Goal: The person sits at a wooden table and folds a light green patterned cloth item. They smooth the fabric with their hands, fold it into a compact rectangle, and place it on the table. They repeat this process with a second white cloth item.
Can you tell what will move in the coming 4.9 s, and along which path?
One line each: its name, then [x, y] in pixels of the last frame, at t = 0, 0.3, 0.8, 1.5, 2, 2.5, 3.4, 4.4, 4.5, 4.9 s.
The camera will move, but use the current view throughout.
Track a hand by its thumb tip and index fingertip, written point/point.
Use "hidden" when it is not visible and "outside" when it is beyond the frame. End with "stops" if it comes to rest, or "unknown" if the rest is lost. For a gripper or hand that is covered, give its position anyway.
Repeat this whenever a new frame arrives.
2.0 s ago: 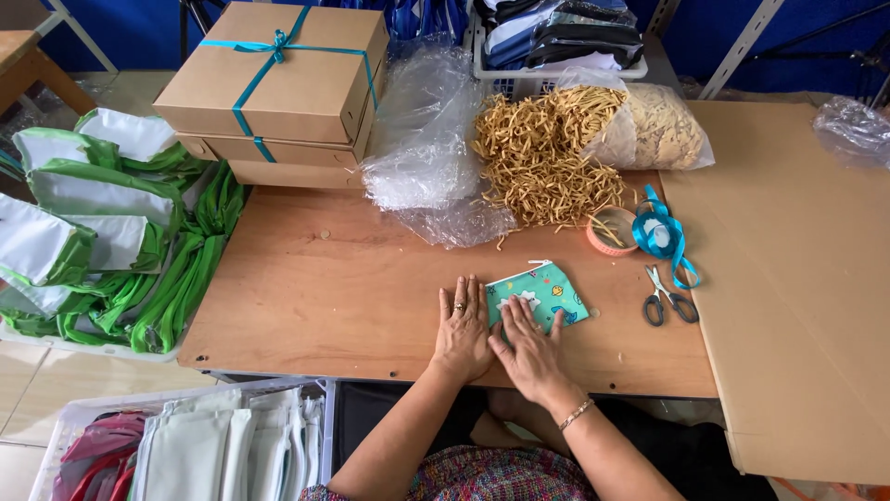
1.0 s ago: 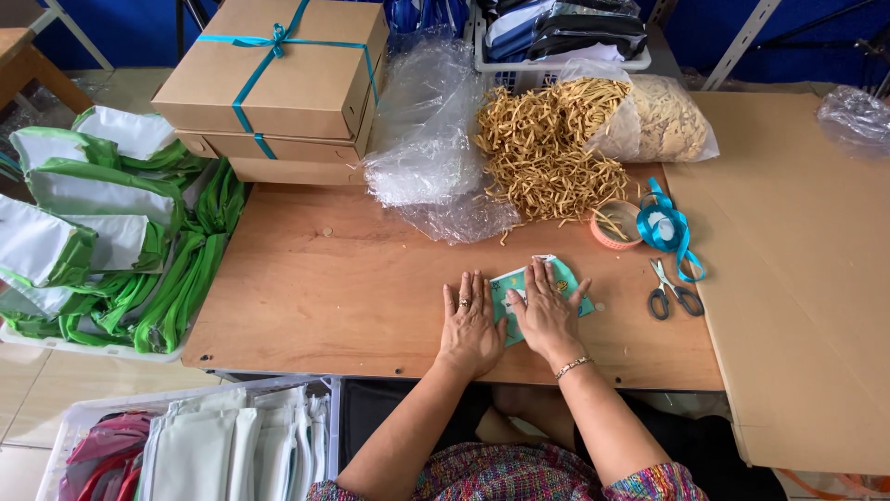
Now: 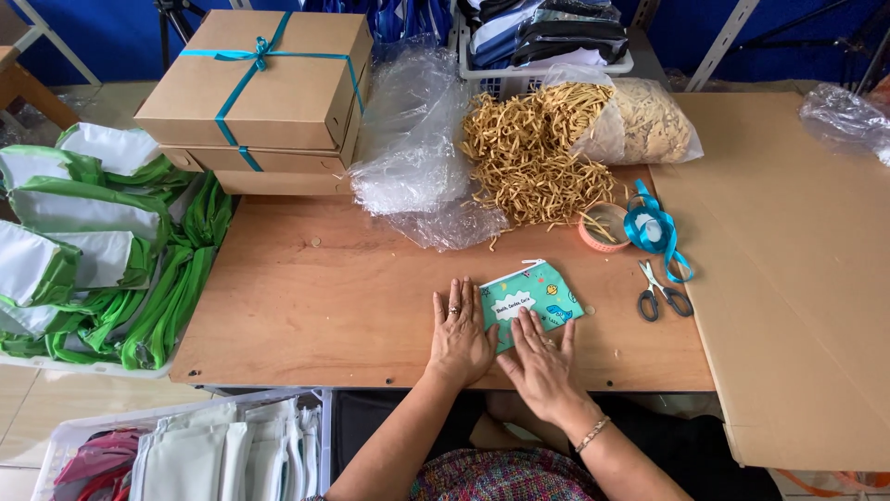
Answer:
green patterned zipper pouch: [530, 302] [526, 302] [600, 247] [523, 298] [520, 297] [486, 318] [275, 288] stops
left hand: [498, 325]/[475, 285] [496, 328]/[474, 288] [458, 313]/[446, 280] [510, 333]/[481, 293] [495, 339]/[480, 293] [456, 304]/[451, 306] [261, 293]/[251, 290] [420, 304]/[416, 306] [418, 303]/[415, 304] [415, 307]/[409, 301]
right hand: [498, 358]/[509, 317] [555, 309]/[582, 285] [604, 251]/[611, 255] [536, 312]/[559, 288] [552, 289]/[573, 266] [539, 283]/[545, 283] [353, 298]/[352, 287] [454, 340]/[450, 337] stops

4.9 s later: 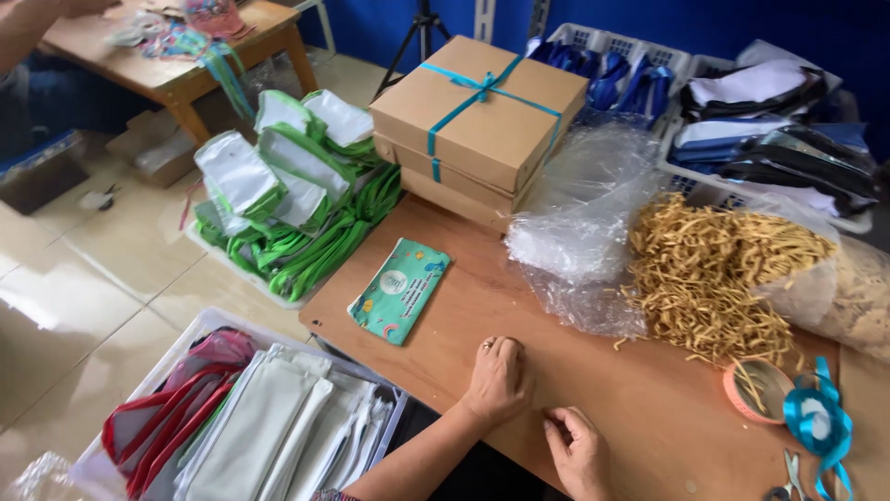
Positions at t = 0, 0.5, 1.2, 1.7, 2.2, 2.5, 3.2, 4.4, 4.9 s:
white-lined pouch with green print: [267, 424] [267, 424] [267, 424] [271, 420] [355, 427] [530, 426] [673, 465] [658, 452] [652, 449]
left hand: [522, 370]/[519, 362] [390, 381]/[389, 382] [292, 436]/[265, 428] [269, 439]/[242, 440] [333, 459]/[321, 426] [479, 420]/[477, 389] [608, 466]/[615, 408] [600, 453]/[600, 401] [602, 451]/[599, 399]
right hand: [547, 422]/[543, 417] [560, 405]/[561, 399] [393, 457]/[389, 452] [347, 442]/[341, 436] [390, 427]/[384, 402] [575, 441]/[578, 419] [582, 459]/[601, 413] [582, 458]/[616, 428] [652, 440]/[659, 421]

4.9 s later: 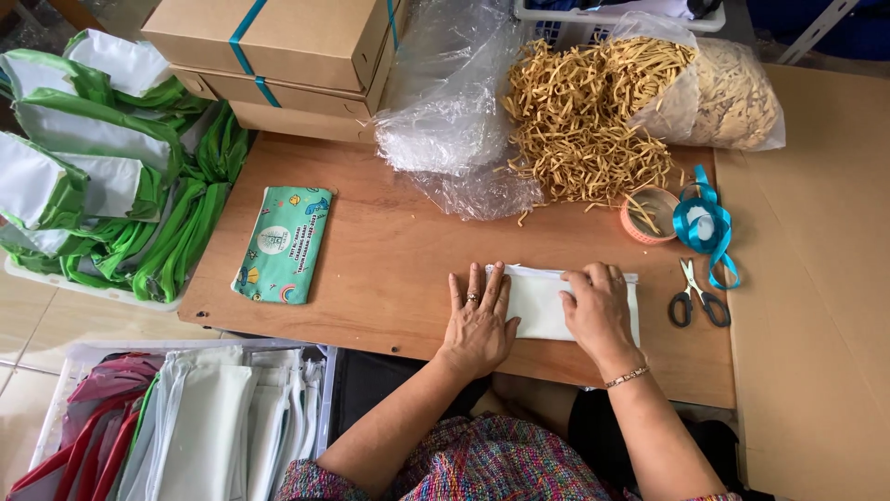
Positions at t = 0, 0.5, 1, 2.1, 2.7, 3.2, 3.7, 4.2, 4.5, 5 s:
white-lined pouch with green print: [562, 303] [585, 242] [541, 286] [553, 320] [587, 398] [588, 392] [596, 393] [611, 392] [591, 367] [587, 366]
left hand: [518, 322]/[506, 278] [520, 281]/[488, 229] [549, 327]/[560, 294] [579, 294]/[593, 281] [571, 303]/[573, 313] [577, 312]/[580, 306] [576, 300]/[566, 324] [587, 342]/[572, 334] [576, 297]/[564, 300] [558, 287]/[555, 305]
right hand: [562, 296]/[564, 277] [600, 268]/[599, 266] [576, 325]/[579, 308] [604, 293]/[598, 287] [603, 312]/[591, 317] [613, 303]/[602, 319] [623, 301]/[613, 314] [617, 303]/[600, 313] [592, 335]/[585, 342] [593, 338]/[592, 337]

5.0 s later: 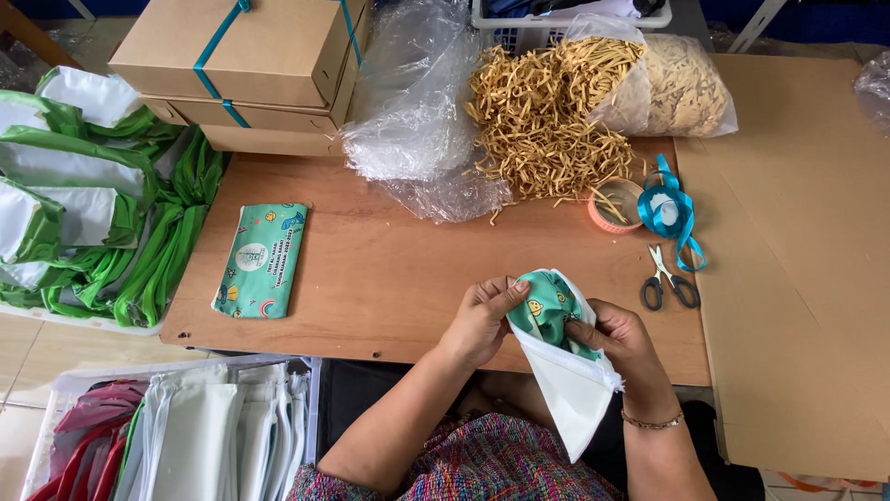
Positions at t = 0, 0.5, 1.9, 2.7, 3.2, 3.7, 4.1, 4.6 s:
white-lined pouch with green print: [563, 355] [565, 323] [558, 299] [565, 341] [560, 341] [533, 350] [549, 342] [554, 353]
left hand: [531, 281]/[530, 298] [552, 299]/[547, 298] [561, 329]/[530, 269] [532, 306]/[527, 329] [517, 298]/[513, 308] [534, 316]/[522, 310] [558, 352]/[526, 299] [520, 312]/[529, 298]
right hand: [566, 326]/[565, 326] [587, 310]/[589, 304] [587, 289]/[588, 313] [609, 299]/[593, 314] [616, 292]/[595, 312] [567, 313]/[541, 314] [565, 313]/[566, 336] [596, 308]/[588, 325]

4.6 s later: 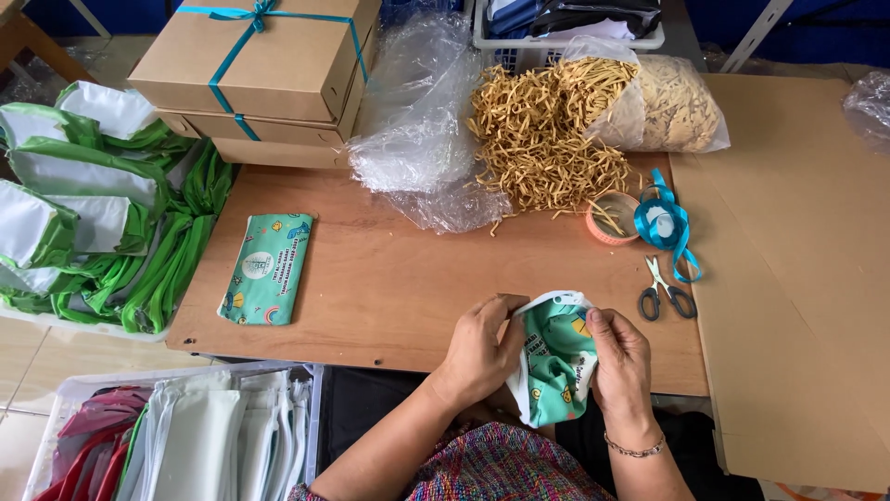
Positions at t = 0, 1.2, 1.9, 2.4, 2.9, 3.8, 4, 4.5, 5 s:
white-lined pouch with green print: [552, 358] [546, 348] [546, 346] [545, 380] [535, 385] [555, 408] [546, 414] [537, 405] [516, 413]
left hand: [519, 316]/[528, 303] [502, 324]/[515, 326] [502, 333]/[505, 325] [502, 392]/[515, 401] [498, 375]/[494, 376] [543, 391]/[540, 381] [528, 377]/[522, 381] [506, 383]/[498, 340] [503, 381]/[496, 383]
right hand: [594, 314]/[586, 331] [600, 310]/[590, 318] [606, 320]/[600, 321] [593, 325]/[577, 326] [599, 335]/[586, 337] [590, 345]/[587, 362] [586, 363]/[605, 403] [580, 378]/[580, 392] [563, 407]/[550, 383]

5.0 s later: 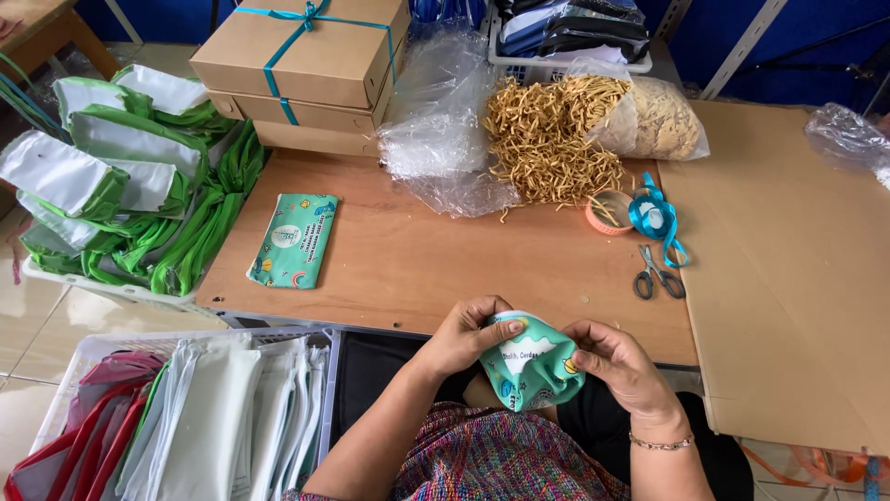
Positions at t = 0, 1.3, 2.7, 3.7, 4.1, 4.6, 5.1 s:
white-lined pouch with green print: [530, 360] [551, 362] [560, 342] [530, 296] stops
left hand: [520, 327]/[513, 332] [549, 334]/[542, 336] [550, 308]/[547, 313] [530, 275]/[530, 287] [512, 274]/[514, 275] [513, 273]/[520, 278] [548, 302]/[539, 293]
right hand: [573, 355]/[559, 339] [573, 313]/[574, 315] [581, 333]/[583, 307] [550, 303]/[554, 320] [565, 304]/[572, 323] [568, 313]/[557, 302] [551, 308]/[548, 297]

